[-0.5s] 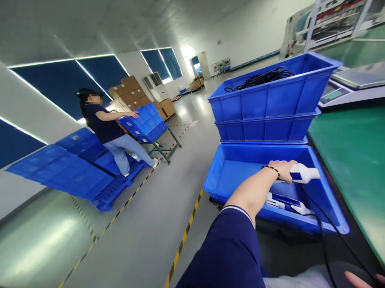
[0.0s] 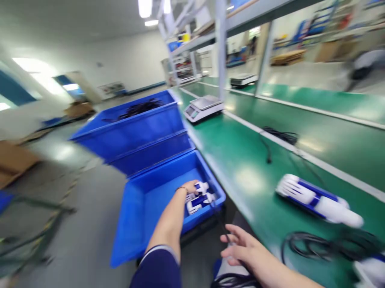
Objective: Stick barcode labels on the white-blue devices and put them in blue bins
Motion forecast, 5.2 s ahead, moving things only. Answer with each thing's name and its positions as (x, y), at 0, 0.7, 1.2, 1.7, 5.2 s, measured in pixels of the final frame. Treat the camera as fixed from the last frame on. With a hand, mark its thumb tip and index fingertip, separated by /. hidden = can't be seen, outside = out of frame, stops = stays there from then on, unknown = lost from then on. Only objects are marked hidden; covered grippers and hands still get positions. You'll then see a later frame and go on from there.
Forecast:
white-blue corded device: (318, 202) (318, 202) (318, 202) (318, 202) (303, 218)
left hand: (202, 189)/(200, 186) (270, 181)/(272, 171) unknown

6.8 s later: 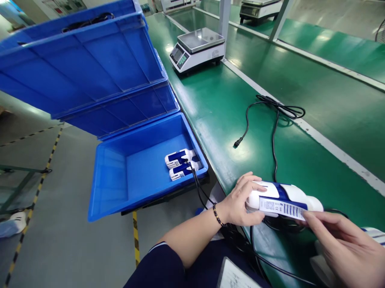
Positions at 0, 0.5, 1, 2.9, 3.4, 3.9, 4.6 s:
barcode label: (283, 208) (283, 209) (283, 208) (281, 207) (295, 211) (279, 206) (278, 202)
left hand: (265, 218)/(267, 192) (272, 225)/(266, 192) (272, 226)/(266, 192) (265, 221)/(264, 192) (272, 211)/(264, 175) (262, 217)/(262, 192) (271, 207)/(266, 190)
right hand: (306, 215)/(309, 214) (304, 215)/(308, 213) (304, 214)/(307, 214) (328, 214)/(333, 214) (218, 206)/(231, 169) (312, 216)/(314, 180) (305, 223)/(284, 184)

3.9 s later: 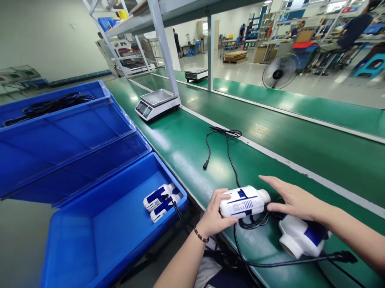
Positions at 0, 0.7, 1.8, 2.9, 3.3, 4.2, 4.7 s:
white-blue corded device: (244, 202) (245, 202) (124, 178) (151, 185) stops
left hand: (238, 222)/(230, 200) (239, 210)/(232, 197) (125, 190)/(121, 166) (153, 174)/(153, 172) (209, 152)/(213, 144) outside outside
right hand: (266, 205)/(259, 177) (265, 212)/(244, 188) (197, 172)/(192, 161) (265, 181)/(257, 173) outside outside outside

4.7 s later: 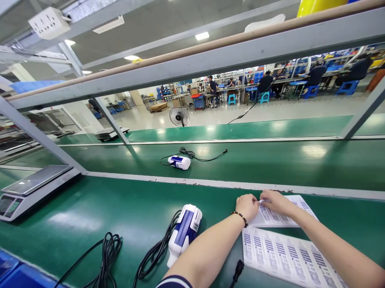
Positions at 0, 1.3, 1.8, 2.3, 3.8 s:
white-blue corded device: (184, 233) (184, 233) (184, 233) (184, 233) (174, 267)
white-blue corded device: (179, 162) (179, 162) (149, 159) (110, 200) (110, 239)
barcode label: (260, 202) hidden hidden hidden (165, 200)
sheet of barcode labels: (283, 213) (249, 215) stops
left hand: (258, 203)/(257, 204) (194, 163)/(191, 161) (142, 156)/(142, 157) (118, 172)/(120, 179) (182, 278)/(168, 243)

